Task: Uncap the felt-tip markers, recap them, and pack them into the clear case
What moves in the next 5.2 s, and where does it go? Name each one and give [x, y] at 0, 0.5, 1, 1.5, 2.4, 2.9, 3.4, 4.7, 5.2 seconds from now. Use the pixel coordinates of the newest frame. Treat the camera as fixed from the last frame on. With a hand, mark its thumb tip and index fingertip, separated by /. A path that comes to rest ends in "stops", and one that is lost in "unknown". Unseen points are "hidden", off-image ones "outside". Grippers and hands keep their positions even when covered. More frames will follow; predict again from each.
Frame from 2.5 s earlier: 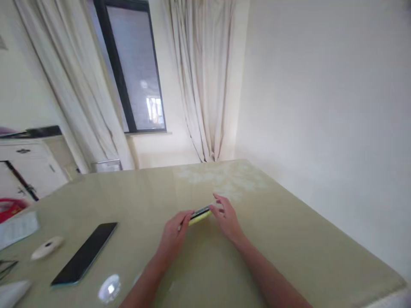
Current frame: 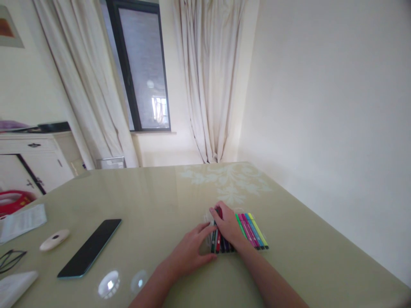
dark green marker: [213, 237] [212, 226] [166, 216] [162, 222] stops
red marker: [218, 237] [211, 233] [189, 222] [170, 213] [167, 221] stops
black marker: [222, 240] [222, 240] [222, 240] [222, 240] [222, 229] [188, 213] [171, 223] stops
dark purple marker: [227, 242] [227, 242] [227, 242] [227, 242] [226, 230] [190, 214] [174, 223] stops
brown marker: hidden hidden hidden hidden [228, 237] [228, 237] [228, 237] [197, 211] [179, 216]
dark blue marker: hidden hidden hidden hidden [233, 242] [233, 242] [233, 242] [199, 209] [182, 220]
left hand: [214, 258]/[217, 227] [214, 237]/[214, 218] [170, 218]/[167, 219] [193, 222]/[191, 214] [220, 267]/[213, 221] [185, 220]/[188, 210] [211, 242]/[210, 223] [191, 220]/[195, 210] [173, 219]/[172, 214]
right hand: [211, 209]/[213, 213] [210, 209]/[212, 220] [216, 215]/[216, 218] [215, 215]/[216, 219] [224, 201]/[227, 214] [218, 207]/[218, 212] [217, 214]/[220, 218] [226, 200]/[222, 201] [225, 208]/[225, 211]

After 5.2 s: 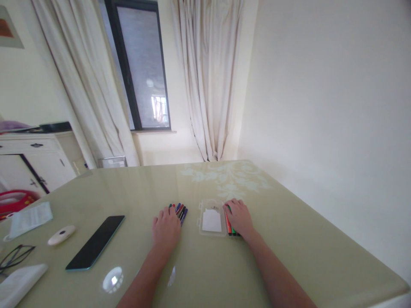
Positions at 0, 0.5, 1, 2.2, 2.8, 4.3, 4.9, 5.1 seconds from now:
orange marker: [229, 223] [229, 223] [229, 223] [230, 222] [205, 210] [179, 214] stops
bright green marker: [232, 226] [232, 226] [232, 226] [234, 224] [206, 212] [176, 214] [176, 214] [174, 217]
left hand: [175, 215]/[174, 210] [180, 217]/[175, 206] [210, 234]/[212, 217] [210, 236]/[212, 221] [199, 220]/[202, 207] [176, 216]/[177, 203] [175, 216]/[173, 206] [178, 215]/[176, 201]
right hand: [225, 205]/[225, 208] [223, 206]/[224, 207] [223, 206]/[224, 207] [225, 197]/[230, 207] [219, 200]/[215, 205] [229, 205]/[231, 209] stops

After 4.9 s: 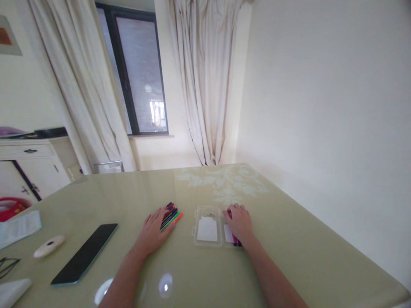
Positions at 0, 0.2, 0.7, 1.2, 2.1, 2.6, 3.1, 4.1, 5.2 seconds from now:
magenta marker: [234, 234] [234, 234] [235, 231] [228, 227] [180, 220] [174, 224] stops
pink marker: hidden hidden [239, 236] [231, 231] [182, 221] [180, 220] stops
light blue marker: [240, 232] [240, 232] [240, 232] [240, 232] [240, 232] [240, 232] [240, 232] [226, 221] [173, 213]
yellow marker: [243, 233] [243, 233] [243, 233] [243, 233] [243, 233] [243, 233] [243, 233] [228, 223] [176, 214]
left hand: [171, 222]/[170, 212] [174, 221]/[172, 207] [207, 247]/[210, 231] [209, 248]/[211, 226] [176, 226]/[176, 224] [195, 230]/[194, 220] [208, 249]/[209, 232] [208, 253]/[208, 232] [167, 225]/[171, 219]
right hand: [225, 210]/[228, 214] [226, 210]/[228, 214] [226, 203]/[229, 209] [235, 195]/[237, 211] [242, 197]/[239, 210] [235, 205]/[236, 215] [233, 204]/[237, 216] [231, 196]/[234, 211] [223, 222]/[217, 216]

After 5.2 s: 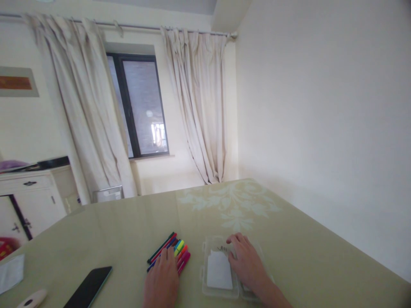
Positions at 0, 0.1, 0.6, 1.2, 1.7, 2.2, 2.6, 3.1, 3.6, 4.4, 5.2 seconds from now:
clear plastic marker case: [235, 267] [241, 268] [258, 255] [270, 251] [275, 256] [278, 249] stops
magenta marker: [183, 263] [183, 263] [183, 263] [183, 263] [183, 263] [178, 269] [184, 258] [190, 263] [205, 286] stops
light blue marker: [177, 247] [175, 247] [172, 247] [173, 247] [173, 247] [170, 247] [167, 259] [167, 259] [168, 250] [199, 258] [196, 263]
yellow marker: [179, 249] [177, 249] [174, 249] [176, 252] [172, 257] [167, 263] [162, 268] stops
left hand: [169, 263]/[175, 254] [168, 261]/[173, 254] [167, 258]/[170, 251] [184, 257]/[180, 260] [183, 263]/[181, 263] [185, 262]/[183, 266] [194, 261]/[195, 260] [196, 265]/[197, 261] [187, 255]/[188, 260] [195, 262]/[198, 260] [194, 267]/[200, 258]
right hand: [235, 254]/[227, 246] [238, 253]/[228, 246] [252, 242]/[246, 239] [264, 239]/[256, 235] [261, 237]/[259, 238] [264, 235]/[256, 226] [194, 254]/[189, 260] [226, 229]/[223, 230] [228, 238]/[227, 239] [204, 254]/[201, 255] [228, 241]/[226, 244]

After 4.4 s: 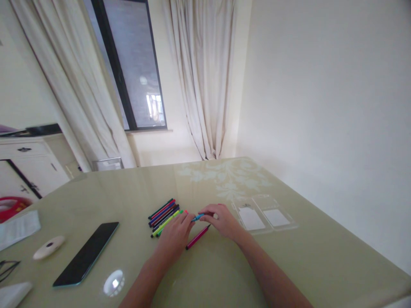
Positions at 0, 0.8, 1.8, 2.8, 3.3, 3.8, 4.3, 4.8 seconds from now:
orange marker: [178, 219] [178, 219] [178, 219] [178, 219] [181, 218] [189, 227] [190, 228] [190, 231]
pink marker: [181, 217] [181, 217] [187, 223] [190, 227] [193, 238] stops
light blue marker: [195, 219] [192, 222] [197, 240] stops
left hand: [191, 222]/[194, 220] [191, 225]/[196, 219] [186, 221]/[185, 226] [192, 225]/[192, 228] [178, 220]/[177, 222] [196, 223]/[193, 228] [191, 226]/[193, 226] [176, 222]/[174, 222]
right hand: [200, 216]/[197, 217] [221, 208]/[220, 209] [207, 210]/[205, 206] [221, 210]/[220, 211] [219, 206]/[218, 208] [201, 217]/[198, 221] [214, 206]/[211, 207] [210, 210]/[207, 210]

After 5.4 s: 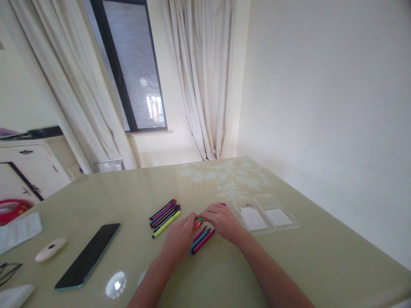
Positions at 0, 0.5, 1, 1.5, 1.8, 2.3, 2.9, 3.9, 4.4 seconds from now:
dark blue marker: [167, 219] [167, 219] [167, 219] [167, 219] [167, 219] [167, 219] [167, 219] [167, 219] [188, 218]
orange marker: [195, 228] [195, 228] [195, 228] [195, 228] [195, 228] [195, 228] [195, 228] [197, 233] [192, 237]
bright green marker: [195, 222] [195, 220] [185, 221] [188, 229] [188, 230] [188, 230] [188, 230] [195, 229] [190, 235]
yellow marker: [167, 224] [167, 224] [167, 224] [167, 224] [173, 220] [191, 221] [174, 217] [185, 228] [189, 232]
bright green marker cap: hidden hidden [227, 201] [214, 211] [214, 209] [214, 209] [214, 209] [214, 209] hidden
yellow marker cap: hidden hidden hidden hidden hidden hidden [223, 197] [215, 206] hidden
left hand: [196, 221]/[196, 224] [199, 221]/[198, 223] [187, 220]/[190, 216] [184, 217]/[186, 221] [171, 220]/[170, 220] [188, 220]/[189, 222] [173, 214]/[174, 217] [206, 236]/[198, 223] [185, 219]/[186, 221]
right hand: [203, 220]/[198, 218] [202, 218]/[198, 217] [228, 200]/[225, 202] [215, 210]/[214, 211] [213, 206]/[211, 208] [200, 217]/[198, 217] [226, 197]/[222, 199] [221, 201]/[219, 203] [204, 213]/[202, 209]

